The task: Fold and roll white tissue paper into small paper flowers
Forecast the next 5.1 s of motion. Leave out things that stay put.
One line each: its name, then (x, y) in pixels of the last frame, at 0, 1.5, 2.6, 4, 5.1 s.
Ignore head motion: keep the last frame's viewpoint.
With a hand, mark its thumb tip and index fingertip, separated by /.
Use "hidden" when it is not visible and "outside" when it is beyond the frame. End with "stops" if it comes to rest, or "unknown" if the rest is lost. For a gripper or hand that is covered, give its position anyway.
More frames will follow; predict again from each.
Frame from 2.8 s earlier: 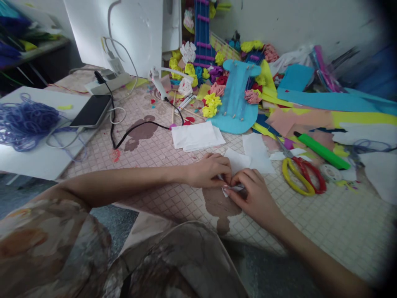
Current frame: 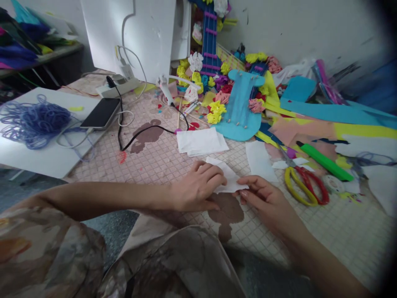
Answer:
left hand: (221, 205)/(224, 187) (219, 194)/(216, 193) (219, 195)/(216, 193) (218, 194)/(215, 192) (218, 193)/(219, 190)
right hand: (242, 192)/(238, 184) (229, 194)/(232, 197) (226, 192)/(229, 194) (226, 193)/(228, 195) (226, 191)/(227, 192)

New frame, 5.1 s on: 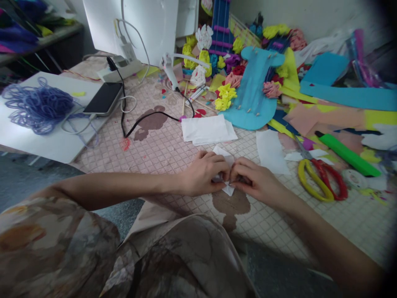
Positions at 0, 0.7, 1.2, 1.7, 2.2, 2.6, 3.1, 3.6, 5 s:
left hand: (224, 184)/(225, 180) (229, 199)/(224, 183) (223, 182)/(225, 182) (224, 183)/(231, 188) (223, 183)/(232, 185) (221, 181)/(231, 180) (222, 173)/(220, 167) (214, 153)/(213, 156) (214, 170)/(212, 171)
right hand: (232, 181)/(234, 183) (229, 197)/(234, 184) (227, 184)/(233, 183) (231, 183)/(234, 170) (237, 180)/(239, 171) (229, 189)/(235, 175) (229, 189)/(235, 175) (229, 196)/(226, 197) (247, 193)/(241, 192)

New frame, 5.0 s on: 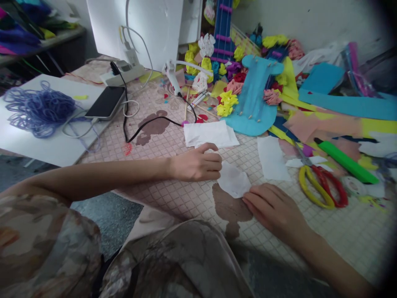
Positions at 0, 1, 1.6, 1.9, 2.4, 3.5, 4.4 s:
left hand: (217, 176)/(214, 177) (216, 173)/(213, 173) (218, 174)/(214, 173) (217, 173)/(213, 172) (216, 172)/(212, 172) (217, 173)/(218, 171) (212, 171)/(220, 155)
right hand: (250, 200)/(244, 199) (246, 192)/(247, 197) (244, 190)/(247, 196) (243, 190)/(247, 196) (243, 189)/(247, 194) (241, 189)/(244, 191) (249, 172)/(245, 174)

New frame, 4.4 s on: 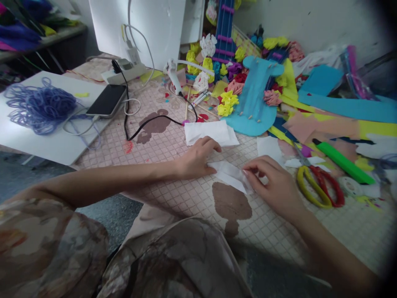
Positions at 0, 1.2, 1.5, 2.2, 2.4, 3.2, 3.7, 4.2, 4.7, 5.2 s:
small white tissue paper piece: (231, 175) (240, 170) (239, 166) (229, 166) (230, 167) (226, 163) stops
left hand: (212, 169)/(220, 154) (238, 176)/(238, 169) (235, 166)/(233, 165) (215, 168)/(213, 168) (216, 166)/(211, 169) (213, 164)/(211, 165) (215, 166)/(210, 165) (215, 165)/(210, 165) (214, 164)/(210, 165) (210, 163)/(215, 163)
right hand: (249, 172)/(244, 173) (241, 150)/(250, 148) (254, 160)/(250, 152) (249, 179)/(240, 175) (247, 178)/(239, 176) (244, 170)/(244, 172) (243, 168)/(243, 170) stops

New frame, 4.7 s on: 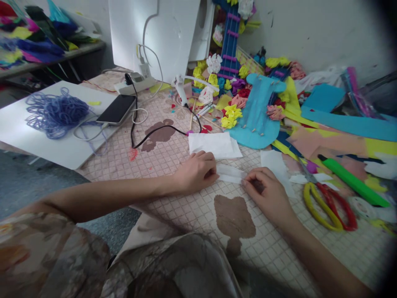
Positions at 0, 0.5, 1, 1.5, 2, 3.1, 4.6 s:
left hand: (217, 176)/(213, 176) (213, 174)/(218, 175) (227, 178)/(218, 175) (214, 172)/(219, 173) (214, 174)/(219, 169) (217, 182)/(219, 178) (218, 183)/(221, 176)
right hand: (245, 180)/(247, 183) (246, 181)/(246, 181) (232, 179)/(242, 182) (244, 181)/(246, 181) (247, 181)/(248, 177) (252, 187)/(238, 182) (246, 183)/(244, 179)

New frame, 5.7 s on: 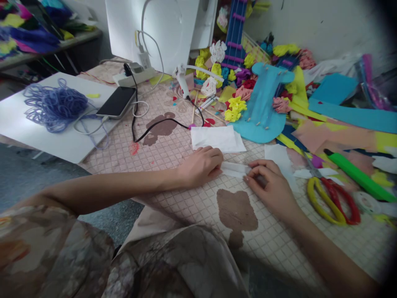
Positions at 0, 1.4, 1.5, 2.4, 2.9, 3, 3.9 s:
small white tissue paper piece: (234, 170) (234, 168) (234, 168) (232, 166) (234, 165) (236, 166) (255, 157)
left hand: (221, 171)/(218, 171) (221, 169)/(224, 168) (222, 170)/(225, 167) (222, 161)/(216, 158) (220, 160)/(221, 158) (227, 162)/(229, 156) (249, 159)/(244, 161)
right hand: (249, 176)/(251, 179) (252, 173)/(246, 170) (251, 172)/(245, 170) (246, 167)/(249, 170) (249, 165)/(250, 166) (249, 166)/(248, 165) (251, 157)/(250, 159)

